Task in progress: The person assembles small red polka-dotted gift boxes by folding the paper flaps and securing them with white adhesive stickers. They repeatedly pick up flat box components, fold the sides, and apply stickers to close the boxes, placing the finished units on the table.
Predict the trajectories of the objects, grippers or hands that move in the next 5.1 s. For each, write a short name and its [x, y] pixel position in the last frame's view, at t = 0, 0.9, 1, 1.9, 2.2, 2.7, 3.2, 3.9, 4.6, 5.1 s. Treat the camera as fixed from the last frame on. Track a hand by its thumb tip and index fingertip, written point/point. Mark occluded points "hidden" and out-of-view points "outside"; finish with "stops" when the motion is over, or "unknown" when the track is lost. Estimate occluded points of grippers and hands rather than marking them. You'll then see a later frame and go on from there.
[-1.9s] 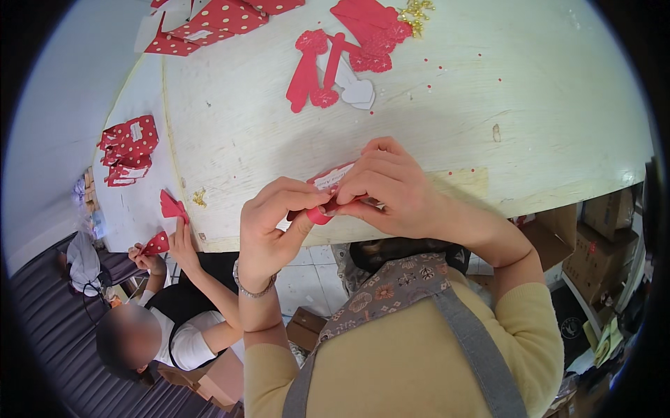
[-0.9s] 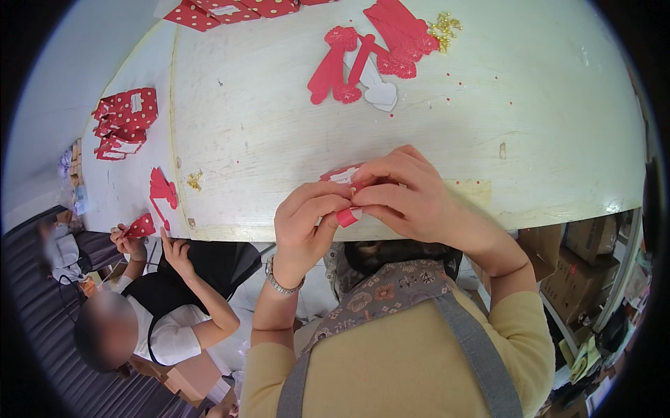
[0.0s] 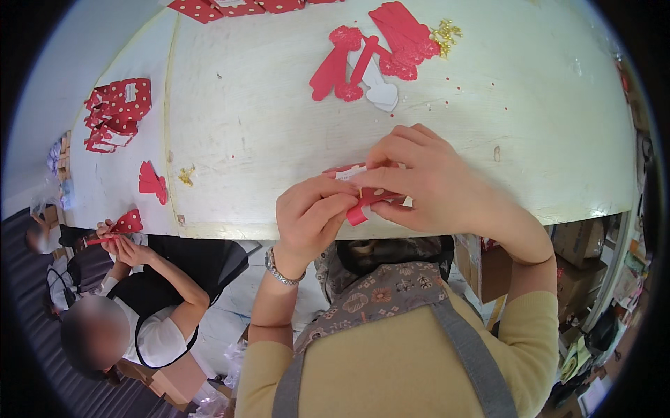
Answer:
red polka-dot gift box: [358, 184] [356, 182] [358, 182] [355, 194] [353, 185] [354, 186] [356, 189] [368, 200] [366, 197] [370, 200]
red paper handle strip: [357, 214] [351, 212] [351, 214] [345, 227] [347, 223] [347, 222] [354, 234] [377, 229] [382, 227] [386, 224]
left hand: [356, 201]/[349, 198] [348, 207]/[347, 186] [346, 206]/[346, 185] [342, 211]/[342, 208] [345, 211]/[342, 208] [349, 213]/[349, 200] [349, 225]/[349, 212] [364, 226]/[361, 211] [363, 225]/[361, 213] [365, 220]/[362, 211]
right hand: [379, 202]/[367, 184] [370, 207]/[359, 197] [369, 207]/[357, 197] [363, 213]/[362, 195] [365, 211]/[360, 198] [370, 215]/[369, 202] [372, 225]/[371, 213] [374, 230]/[367, 212] [389, 219]/[385, 205] [388, 218]/[394, 210]

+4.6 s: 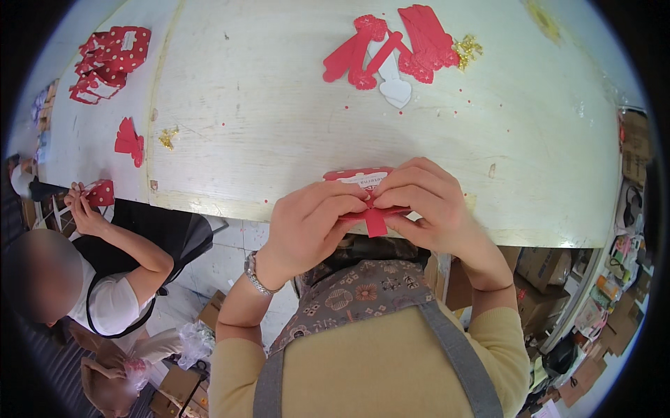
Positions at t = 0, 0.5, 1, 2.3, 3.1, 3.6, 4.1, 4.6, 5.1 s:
red polka-dot gift box: [364, 188] [368, 192] [378, 202] [348, 194] [334, 199] [372, 182] [373, 183] hidden hidden
red polka-dot gift box: outside outside outside outside outside outside outside outside [389, 4]
red paper handle strip: [376, 223] [380, 220] [380, 224] [331, 190] [319, 191] [369, 212] [384, 208] hidden hidden
left hand: [354, 217]/[358, 204] [358, 213]/[359, 202] [366, 219]/[371, 204] [330, 184]/[329, 168] [317, 181]/[313, 169] [355, 205]/[361, 189] [356, 205]/[362, 178] [345, 181]/[350, 159] [309, 167]/[244, 113]
right hand: [383, 215]/[385, 200] [381, 214]/[392, 207] [384, 222]/[392, 209] [359, 207]/[366, 196] [357, 206]/[371, 202] [386, 206]/[395, 200] [393, 203]/[399, 193] [482, 118]/[477, 88] [449, 52]/[455, 42]

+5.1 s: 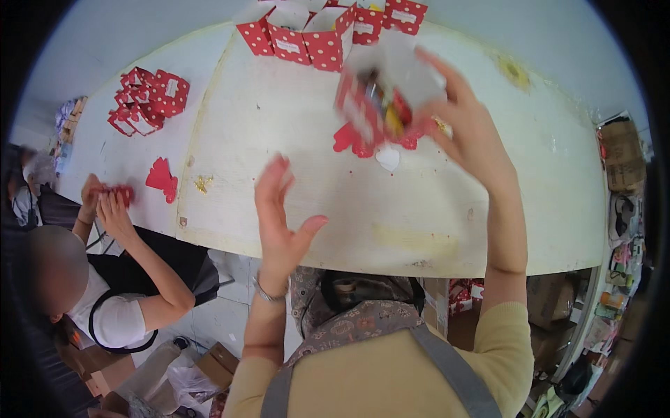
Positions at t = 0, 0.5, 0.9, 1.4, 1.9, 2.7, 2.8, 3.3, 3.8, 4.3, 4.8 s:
red polka-dot gift box: [382, 96] [358, 203] [358, 214] [362, 203] [358, 210] [341, 189] [339, 190] [353, 202] [356, 205] [353, 208] [360, 216]
left hand: [327, 211]/[285, 167] [339, 216]/[311, 184] [332, 196]/[335, 198] [343, 206]/[330, 189] [335, 221]/[329, 213] [315, 194]/[317, 186] [313, 193]/[316, 186] [325, 182]/[327, 182] [334, 177]/[336, 174] [335, 180]/[332, 167] [338, 188]/[337, 175]
right hand: [423, 124]/[426, 117] [369, 227]/[399, 179] [374, 209]/[383, 200] [372, 195]/[386, 179] [372, 205]/[387, 193] [366, 197]/[377, 191] [363, 204]/[374, 196] [364, 187]/[372, 186] [368, 182]/[375, 177] [364, 183]/[361, 178] [370, 182]/[363, 176]

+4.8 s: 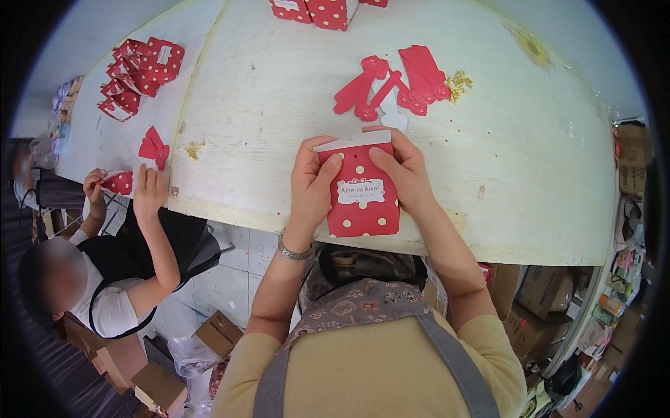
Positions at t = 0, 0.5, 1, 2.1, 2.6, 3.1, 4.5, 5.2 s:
red polka-dot gift box: [359, 186] [359, 199] [351, 184] [332, 172] [335, 167] [351, 171] [363, 171] [361, 170]
red paper handle strip: [383, 91] [383, 91] [383, 91] [383, 91] [386, 107] [341, 125] [364, 162] [368, 189]
left hand: [336, 155]/[335, 140] [336, 164]/[340, 161] [330, 154]/[331, 158] [306, 149]/[295, 142] [313, 141]/[305, 134] [344, 151]/[330, 132] [354, 164]/[352, 157] [352, 168]/[351, 165]
right hand: [371, 149]/[364, 142] [375, 167]/[373, 167] [383, 160]/[371, 124] [397, 127]/[403, 122] [396, 143]/[392, 150] [364, 156]/[370, 164] [371, 179]/[372, 171] [371, 182]/[376, 171]

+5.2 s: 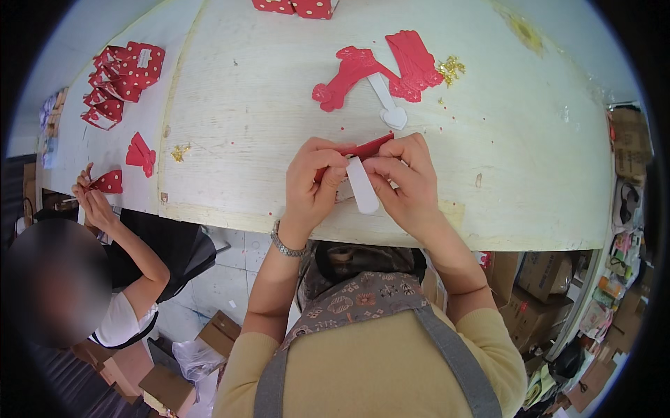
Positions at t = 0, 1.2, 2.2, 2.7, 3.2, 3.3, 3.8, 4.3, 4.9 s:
red polka-dot gift box: [354, 165] [358, 169] [358, 169] [352, 162] [353, 161] [348, 165] [346, 174] [348, 176] [349, 183]
red paper handle strip: [361, 185] [355, 172] [341, 138] [328, 182] [329, 188] [332, 198] [334, 210] stops
left hand: [344, 164]/[343, 160] [354, 178]/[342, 169] [328, 164]/[345, 156] [326, 175]/[328, 167] [329, 182]/[331, 175] [329, 196]/[335, 186] [334, 210]/[341, 193] [339, 210]/[341, 197] [338, 205]/[342, 198]
right hand: [364, 176]/[369, 165] [371, 186]/[369, 178] [357, 185]/[368, 173] [350, 192]/[365, 180] [352, 190]/[366, 178] [350, 192]/[364, 178] [349, 207]/[365, 197] [351, 206]/[364, 196] [351, 208]/[350, 182]

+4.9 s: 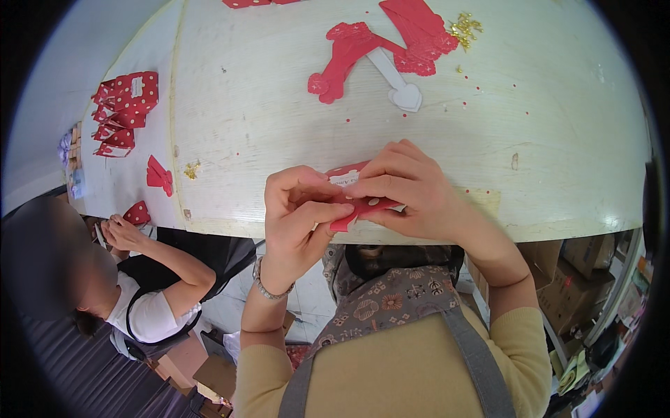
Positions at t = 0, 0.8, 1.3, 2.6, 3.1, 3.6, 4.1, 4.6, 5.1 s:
red polka-dot gift box: [356, 188] [354, 188] [356, 192] [371, 193] [364, 193] [365, 192] [464, 267] hidden hidden
red polka-dot gift box: outside outside outside outside outside outside outside outside [345, 161]
red paper handle strip: [342, 223] [345, 222] [343, 207] [372, 208] [378, 232] [376, 219] hidden hidden hidden
left hand: [347, 213]/[348, 208] [344, 215]/[350, 207] [357, 212]/[335, 187] [364, 208]/[357, 200] [367, 219]/[366, 218] [363, 213]/[360, 204] [357, 224]/[347, 182] [352, 171]/[347, 155] [335, 198]/[272, 136]
right hand: [364, 213]/[354, 190] [362, 215]/[374, 203] [364, 212]/[380, 204] [386, 215]/[391, 202] [390, 233]/[384, 224] [386, 213]/[384, 200] [474, 252]/[477, 242] outside [378, 197]/[402, 137]

